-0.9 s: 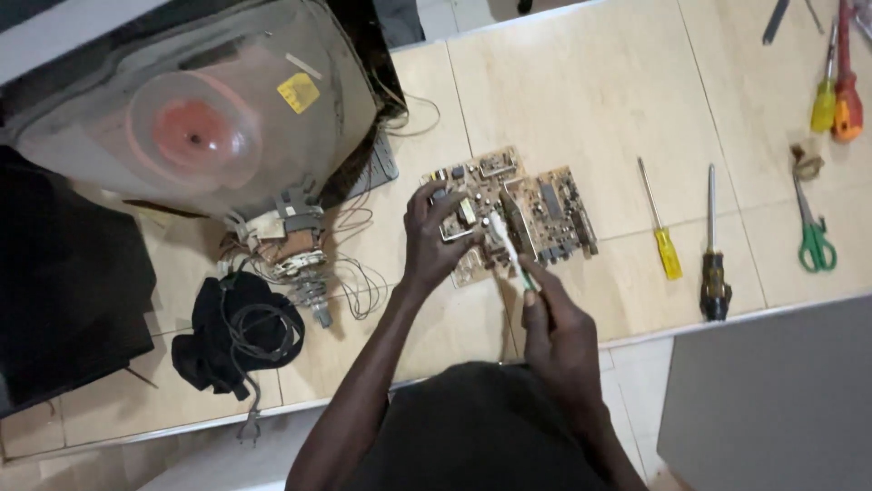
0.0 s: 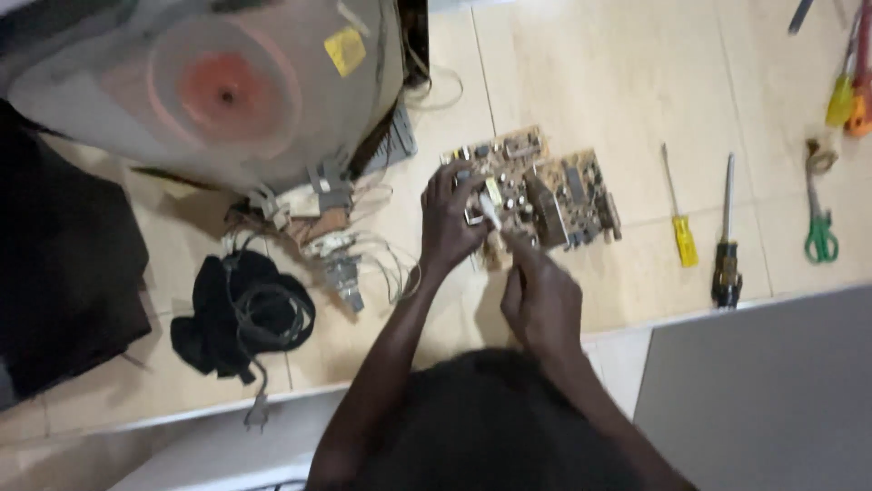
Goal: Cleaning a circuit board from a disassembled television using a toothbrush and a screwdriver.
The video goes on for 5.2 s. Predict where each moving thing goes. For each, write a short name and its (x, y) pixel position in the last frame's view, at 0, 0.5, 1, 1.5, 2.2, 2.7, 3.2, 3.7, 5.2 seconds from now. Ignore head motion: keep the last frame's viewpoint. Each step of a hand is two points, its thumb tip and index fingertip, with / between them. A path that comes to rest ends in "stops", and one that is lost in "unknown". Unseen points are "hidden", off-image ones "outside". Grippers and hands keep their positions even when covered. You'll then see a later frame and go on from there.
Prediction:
white and green toothbrush: (501, 229) (495, 219) (502, 209) (496, 228) (547, 238) (608, 247) (604, 234) (585, 228) (530, 264)
left hand: (491, 220)/(487, 180) (494, 221)/(487, 179) (498, 219)/(484, 178) (492, 222)/(485, 185) (498, 237)/(481, 172) (494, 237)/(473, 175) (529, 238)/(530, 208) (515, 221)/(532, 217) (489, 247)/(509, 208)
right hand: (516, 272)/(503, 233) (507, 259)/(495, 223) (499, 258)/(496, 216) (503, 268)/(495, 230) (573, 274)/(549, 239) (635, 295)/(615, 248) (579, 261)/(605, 240) (567, 247)/(576, 238) (547, 297)/(534, 269)

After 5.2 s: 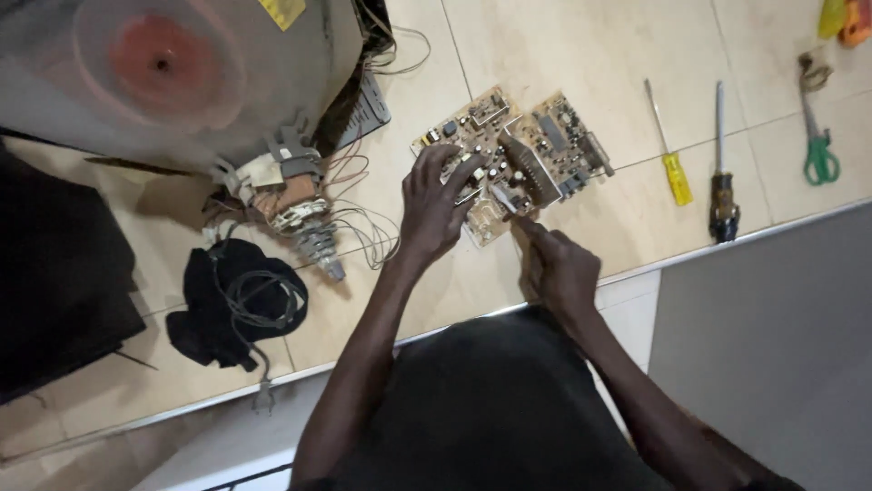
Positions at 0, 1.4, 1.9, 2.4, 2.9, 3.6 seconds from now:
white and green toothbrush: (515, 215) (501, 209) (502, 227) (506, 233) (497, 247) (476, 244)
left hand: (472, 205)/(484, 160) (471, 206)/(481, 160) (471, 206)/(480, 160) (470, 205)/(478, 159) (473, 207)/(480, 161) (454, 177)/(478, 152)
right hand: (535, 246)/(520, 221) (513, 245)/(502, 223) (515, 255)/(506, 235) (520, 256)/(513, 240) (512, 267)/(501, 250) (487, 270)/(477, 250)

